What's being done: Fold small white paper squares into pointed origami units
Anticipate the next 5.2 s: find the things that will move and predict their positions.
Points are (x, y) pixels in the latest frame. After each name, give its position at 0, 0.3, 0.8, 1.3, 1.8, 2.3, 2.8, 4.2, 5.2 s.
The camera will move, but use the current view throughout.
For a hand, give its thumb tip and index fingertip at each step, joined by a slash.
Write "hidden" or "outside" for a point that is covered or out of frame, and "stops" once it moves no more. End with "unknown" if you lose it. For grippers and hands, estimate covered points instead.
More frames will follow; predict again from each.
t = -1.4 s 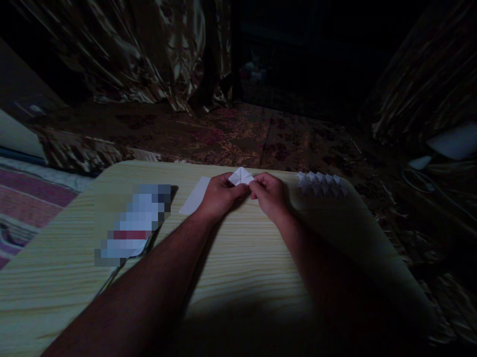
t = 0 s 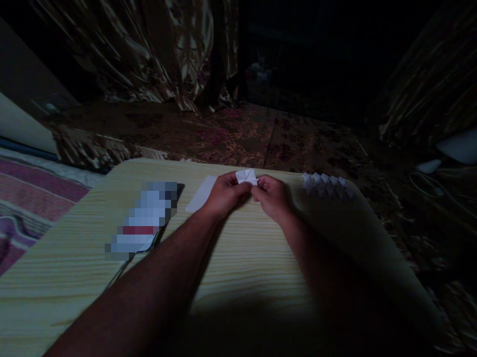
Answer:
folded white origami paper: (247, 176) (247, 176) (247, 176) (244, 176) (250, 175) (254, 175) (255, 175) (255, 176) (252, 185)
left hand: (253, 186)/(252, 184) (253, 186)/(250, 184) (253, 185)/(252, 183) (252, 185)/(251, 182) (254, 185)/(249, 186) (255, 187)/(250, 189) (255, 187)/(250, 191) (258, 191)/(256, 191) (248, 179)/(246, 173)

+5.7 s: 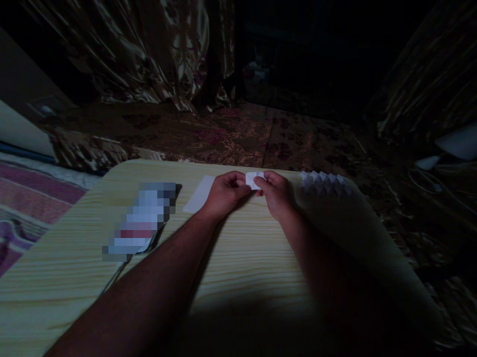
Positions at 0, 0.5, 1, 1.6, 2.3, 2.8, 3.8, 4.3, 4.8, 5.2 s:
folded white origami paper: (253, 179) (251, 178) (244, 172) (244, 179) (242, 178) (244, 189) (244, 197) (246, 198) stops
right hand: (256, 178)/(256, 180) (255, 177)/(255, 176) (251, 180)/(254, 178) (251, 182)/(254, 179) (250, 186)/(254, 181) stops

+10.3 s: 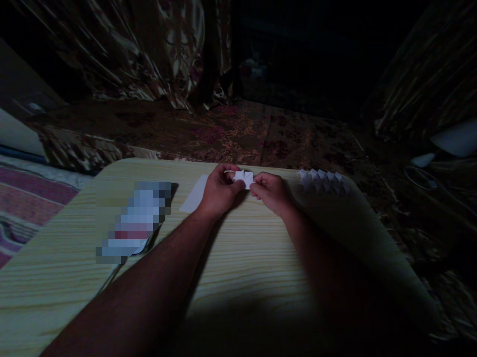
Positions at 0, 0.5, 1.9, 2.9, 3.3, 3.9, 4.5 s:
left hand: (246, 184)/(239, 170) (250, 184)/(247, 181) (249, 182)/(245, 181) (247, 183)/(247, 179) (248, 181)/(248, 176) (246, 180)/(247, 177) (247, 182)/(246, 181)

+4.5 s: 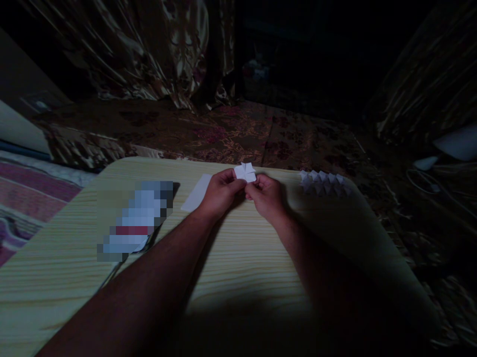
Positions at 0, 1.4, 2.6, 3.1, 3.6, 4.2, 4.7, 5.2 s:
right hand: (246, 186)/(248, 187) (253, 179)/(255, 184) (251, 178)/(250, 177) (253, 178)/(252, 181) (253, 180)/(251, 180) (252, 181)/(249, 180) (251, 184)/(246, 185) (251, 184)/(246, 185)

